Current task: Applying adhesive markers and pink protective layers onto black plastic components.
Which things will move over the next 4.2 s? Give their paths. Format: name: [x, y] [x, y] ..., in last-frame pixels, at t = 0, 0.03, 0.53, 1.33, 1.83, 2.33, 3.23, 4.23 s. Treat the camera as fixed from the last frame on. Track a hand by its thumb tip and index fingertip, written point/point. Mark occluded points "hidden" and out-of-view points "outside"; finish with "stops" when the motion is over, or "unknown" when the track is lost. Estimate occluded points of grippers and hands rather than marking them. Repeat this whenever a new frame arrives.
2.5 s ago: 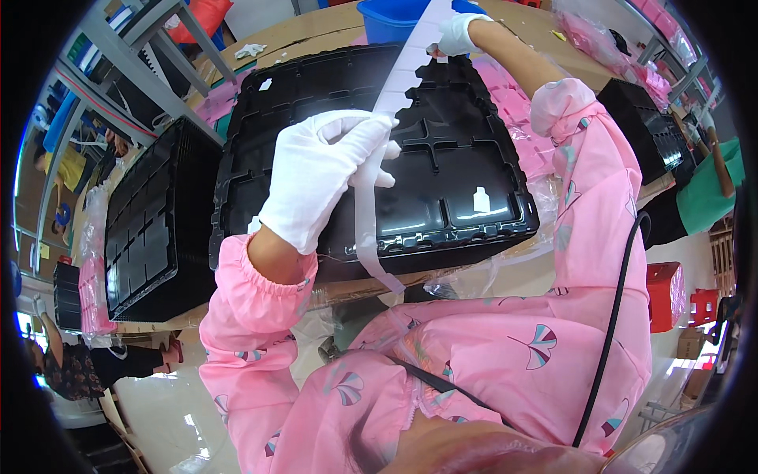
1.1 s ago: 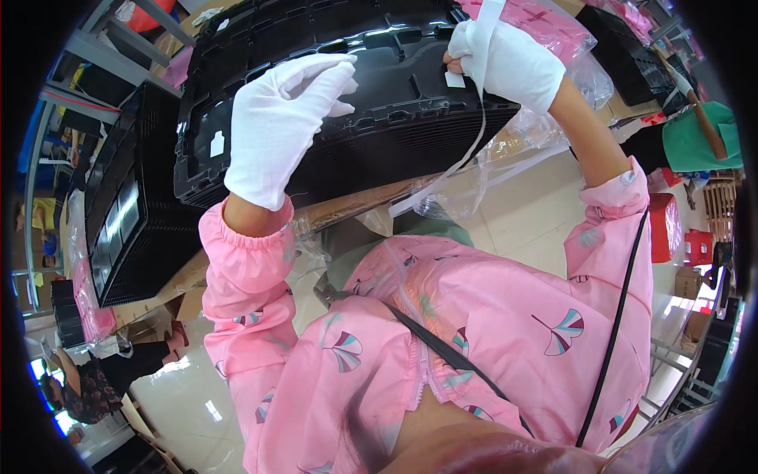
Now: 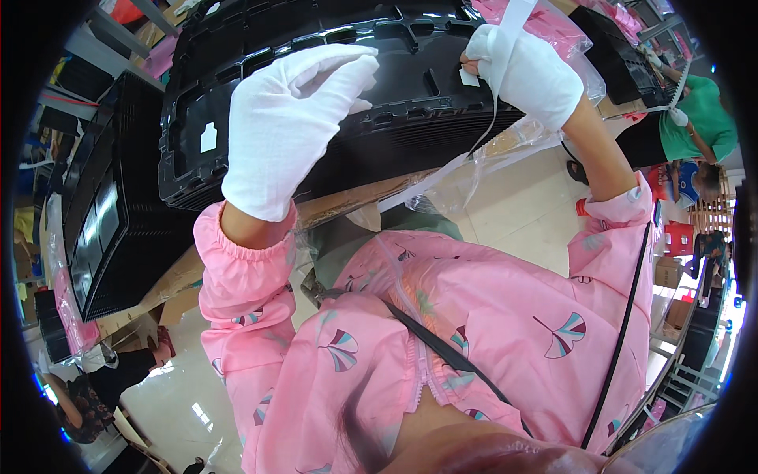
small white adhesive backing tab: [469, 77] [469, 77] [469, 77] [468, 77] [462, 81] [462, 70] [280, 16] hidden
right hand: [479, 57]/[476, 62] [479, 58]/[476, 62] [482, 62]/[478, 64] [489, 76]/[488, 72] [484, 78]/[486, 77] [485, 69]/[497, 62] [338, 1]/[350, 3] [220, 104]/[225, 99]

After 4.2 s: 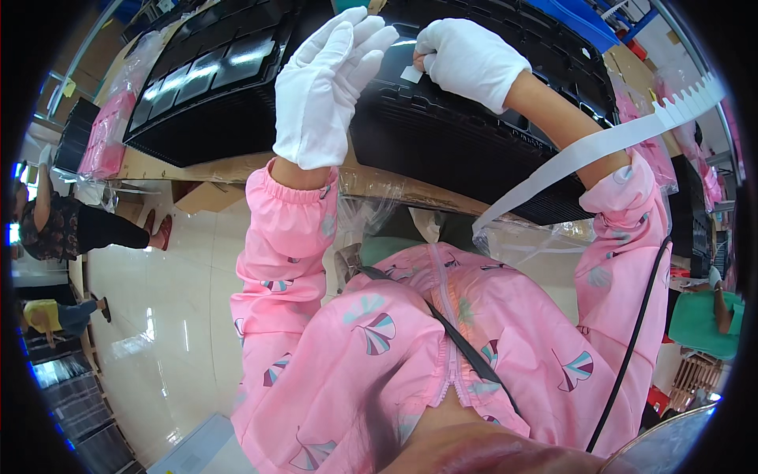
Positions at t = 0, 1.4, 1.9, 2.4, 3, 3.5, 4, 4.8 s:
small white adhesive backing tab: [411, 73] [417, 71] [418, 73] [411, 73] outside hidden hidden hidden
left hand: [337, 26]/[352, 14] [331, 38]/[350, 23] [334, 44]/[354, 28] [332, 42]/[352, 28] outside stops
right hand: [424, 60]/[425, 59] [435, 56]/[436, 58] [435, 61]/[436, 59] [437, 63]/[442, 62] outside outside outside outside

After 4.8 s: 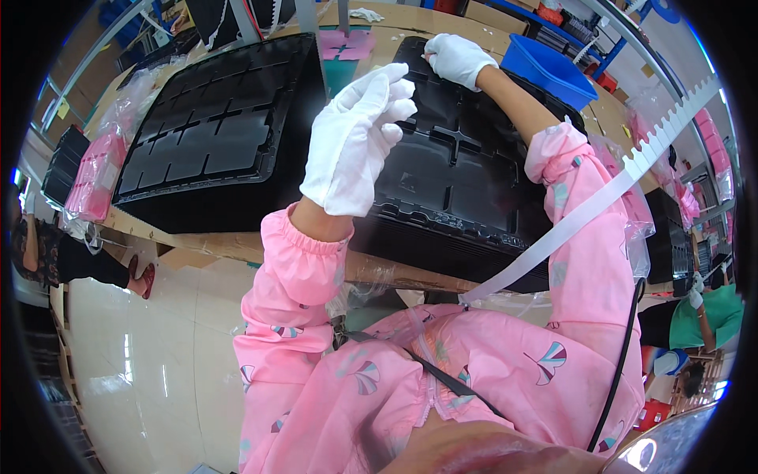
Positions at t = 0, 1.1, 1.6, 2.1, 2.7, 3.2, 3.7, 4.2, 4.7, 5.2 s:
pink slotted foam sheet: [628, 196] [628, 196] [628, 196] [628, 196] [628, 196] [628, 196] [628, 196] [628, 196] [628, 196] [656, 192]
small white adhesive backing tab: [425, 57] [564, 96] hidden hidden hidden hidden hidden hidden hidden hidden
small white adhesive backing tab: hidden [569, 121] [557, 117] [557, 119] [558, 118] [565, 142] hidden hidden hidden hidden
left hand: [380, 78]/[399, 70] [541, 101]/[542, 103] [537, 114]/[536, 117] [539, 116]/[540, 121] [538, 120]/[537, 125] [564, 121]/[561, 127] [577, 83]/[570, 76] [546, 35]/[538, 36] [590, 74]/[581, 73] [613, 96]/[590, 106]
right hand: [428, 58]/[430, 57] [566, 97]/[560, 91] [563, 114]/[559, 111] [562, 116]/[561, 118] [565, 119]/[561, 117] [564, 129]/[559, 127] [606, 114]/[596, 109] [604, 153]/[600, 148] [581, 178]/[583, 180] [613, 145]/[609, 144]

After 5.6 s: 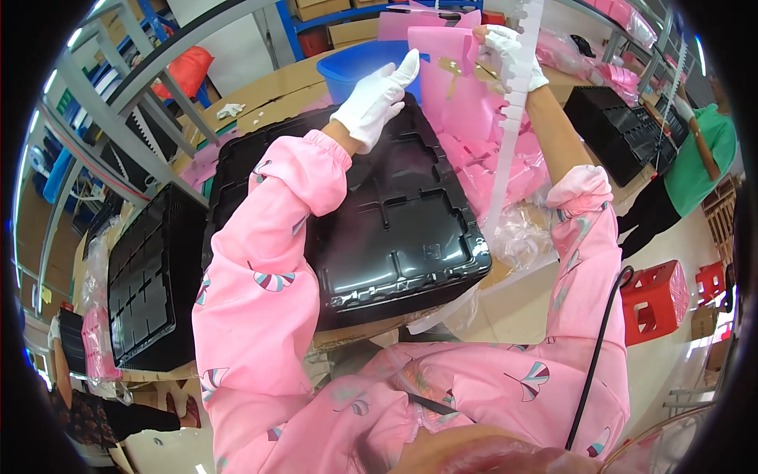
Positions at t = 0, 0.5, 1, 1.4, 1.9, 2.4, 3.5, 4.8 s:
pink slotted foam sheet: [456, 77] [365, 126] [344, 168] [337, 197] [337, 180] [305, 167] [328, 191] [383, 139]
left hand: [412, 58]/[399, 67] [359, 82]/[359, 74] [249, 182]/[255, 173] [254, 176]/[261, 172] [245, 169]/[254, 166] [250, 161]/[255, 157] [388, 85]/[364, 63] [366, 78]/[373, 55]
right hand: [486, 33]/[479, 27] [407, 35]/[400, 35] [568, 89]/[570, 70] [477, 176]/[451, 132] [464, 182]/[439, 151] [457, 148]/[445, 138] [449, 199]/[442, 193] [463, 214]/[457, 204]

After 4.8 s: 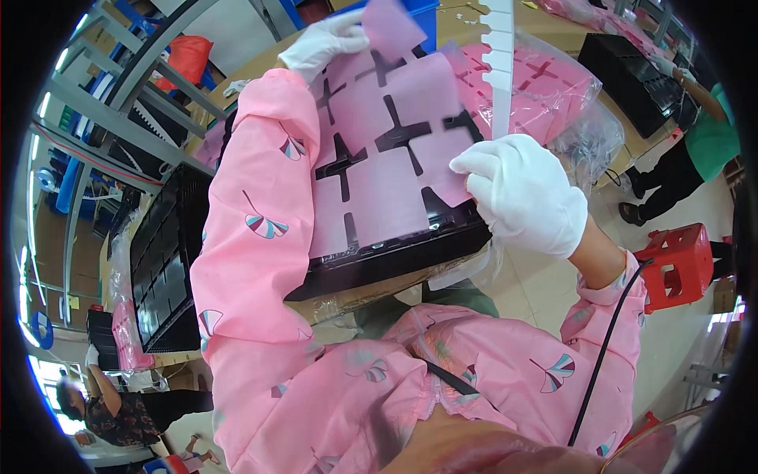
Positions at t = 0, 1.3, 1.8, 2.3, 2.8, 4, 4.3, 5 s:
pink slotted foam sheet: [373, 136] [351, 161] [354, 153] [363, 146] [364, 138] [352, 145] [363, 131] [359, 122]
left hand: [368, 47]/[375, 20] [425, 116]/[401, 77] [425, 111]/[397, 74] [431, 95]/[395, 70] [420, 88]/[374, 90] [294, 89]/[269, 74] [343, 79]/[308, 41] [248, 106]/[244, 97]
right hand: [487, 200]/[480, 189] [473, 183]/[473, 179] [475, 174]/[456, 166] [465, 182]/[454, 175] [465, 185]/[453, 179] [421, 81]/[438, 56] [409, 68]/[426, 43] [422, 42]/[428, 21]

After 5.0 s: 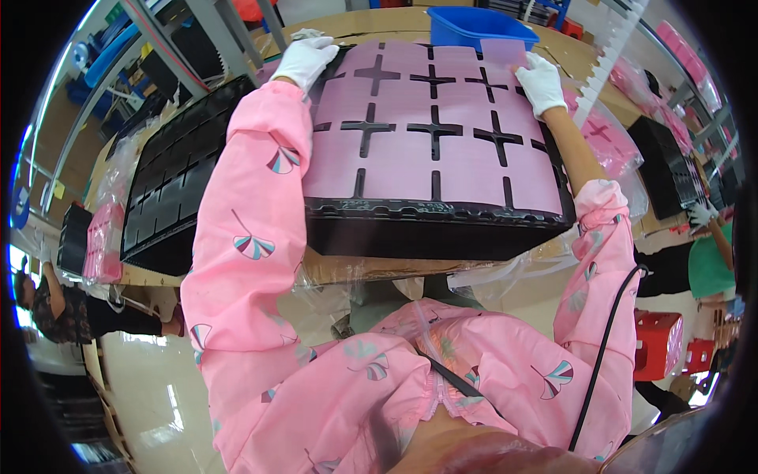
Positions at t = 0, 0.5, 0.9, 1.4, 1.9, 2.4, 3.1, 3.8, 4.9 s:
left hand: [334, 50]/[330, 42] [351, 35]/[343, 25] [380, 38]/[373, 28] [349, 39]/[348, 21] [334, 46]/[315, 25] [324, 64]/[314, 31] [333, 57]/[330, 35] [373, 80]/[348, 64] [369, 87]/[339, 60]
right hand: [513, 64]/[523, 50] [510, 64]/[516, 50] [511, 62]/[514, 51] [514, 65]/[521, 54] [513, 69]/[517, 54] [513, 72]/[513, 61] [512, 71]/[515, 64] [473, 79]/[484, 64] [477, 84]/[487, 72]

